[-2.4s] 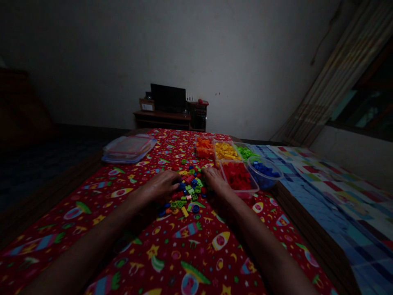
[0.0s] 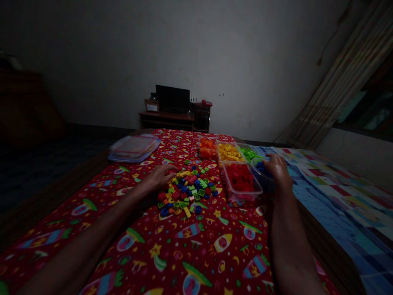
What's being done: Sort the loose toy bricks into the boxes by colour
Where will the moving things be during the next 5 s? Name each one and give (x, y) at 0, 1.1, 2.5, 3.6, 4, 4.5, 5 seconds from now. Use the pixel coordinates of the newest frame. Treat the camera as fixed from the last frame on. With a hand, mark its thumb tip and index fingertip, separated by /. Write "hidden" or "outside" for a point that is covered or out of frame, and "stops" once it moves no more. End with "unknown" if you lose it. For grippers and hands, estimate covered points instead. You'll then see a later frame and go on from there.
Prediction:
handful of green toy bricks: hidden (207, 172) (196, 168) (200, 176) (199, 172) (203, 163) (195, 168)
left hand: (177, 173)/(179, 171) (178, 180)/(181, 176) (185, 169)/(187, 168) (178, 185)/(185, 181) (180, 184)/(182, 182) (185, 175)/(186, 174) (193, 178)/(196, 172)
right hand: (264, 160)/(265, 156) (209, 180)/(208, 180) (193, 174)/(192, 175) (203, 182)/(203, 182) (202, 178)/(202, 178) (199, 169)/(199, 165) (195, 174)/(193, 176)

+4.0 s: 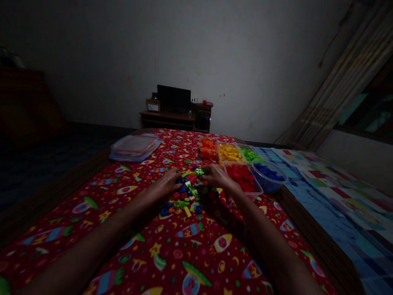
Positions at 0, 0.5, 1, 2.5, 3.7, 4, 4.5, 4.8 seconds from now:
handful of green toy bricks: (200, 172) (204, 163) (196, 168) hidden (195, 175) (219, 162) hidden hidden
left hand: (181, 184)/(183, 182) (186, 175)/(187, 174) (194, 178)/(197, 172) (185, 183)/(188, 179) (193, 173)/(191, 179) (187, 170)/(184, 176) (184, 170)/(184, 173) (182, 194)/(183, 173)
right hand: (202, 178)/(203, 178) (200, 169)/(200, 165) (196, 174)/(194, 176) (225, 155)/(223, 161) (192, 182)/(189, 174) (217, 164)/(218, 165) (239, 143)/(239, 142) (201, 194)/(197, 179)

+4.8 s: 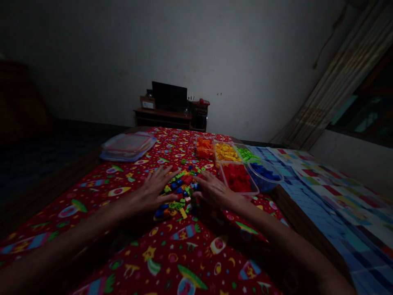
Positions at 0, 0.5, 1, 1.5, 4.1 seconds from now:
pile of mixed toy bricks: (183, 193) (183, 186) (187, 183) (183, 186) (183, 186)
left hand: (177, 195)/(178, 173) (185, 205)/(184, 178) (181, 167)/(184, 166) (186, 175)/(184, 171) (176, 159)/(179, 161)
right hand: (196, 194)/(192, 180) (188, 204)/(186, 184) (202, 164)/(199, 157) (203, 171)/(196, 164) (244, 141)/(244, 139)

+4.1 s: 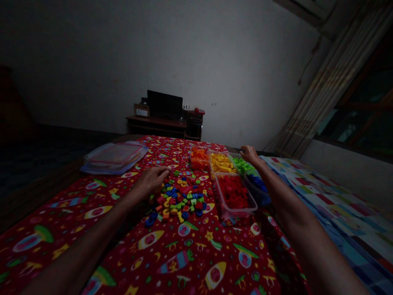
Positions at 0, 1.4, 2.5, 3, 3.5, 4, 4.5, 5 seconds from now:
left hand: (169, 172)/(172, 174) (149, 175)/(154, 177) (148, 178)/(153, 178) (149, 179)/(153, 178) (161, 184)/(165, 185) (165, 190)/(173, 191) (167, 180)/(168, 177) (176, 178)/(173, 178)
right hand: (240, 152)/(240, 150) (176, 175)/(175, 177) (242, 153)/(243, 157) (230, 151)/(228, 154) (190, 182)/(187, 186) (197, 194)/(195, 195) (193, 191)/(193, 191) (194, 198)/(195, 196)

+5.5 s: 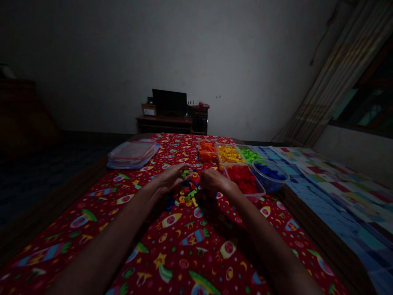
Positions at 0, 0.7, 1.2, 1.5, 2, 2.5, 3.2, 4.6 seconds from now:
handful of green toy bricks: (185, 174) (198, 175) (246, 150) hidden hidden hidden hidden hidden
handful of green toy bricks: hidden hidden hidden hidden hidden (208, 181) (200, 187) (183, 200)
left hand: (188, 166)/(190, 166) (194, 168)/(197, 170) (192, 169)/(191, 169) (190, 168)/(188, 168) (184, 170)/(184, 169) (178, 196)/(181, 197) (179, 198)/(182, 197) (176, 198)/(180, 201)
right hand: (203, 183)/(202, 183) (198, 179)/(192, 177) (247, 153)/(244, 153) (247, 144)/(247, 142) (218, 178)/(215, 182) (205, 185)/(205, 182) (201, 196)/(202, 195) (191, 208)/(189, 207)

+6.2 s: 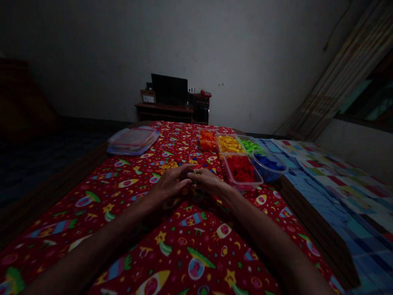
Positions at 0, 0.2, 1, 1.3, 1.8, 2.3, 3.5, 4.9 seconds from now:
left hand: (190, 179)/(195, 167) (187, 173)/(190, 161) (172, 167)/(175, 166) (168, 164)/(173, 163) (164, 175)/(169, 177) (170, 180)/(167, 183) (176, 157)/(174, 160) (162, 171)/(167, 171)

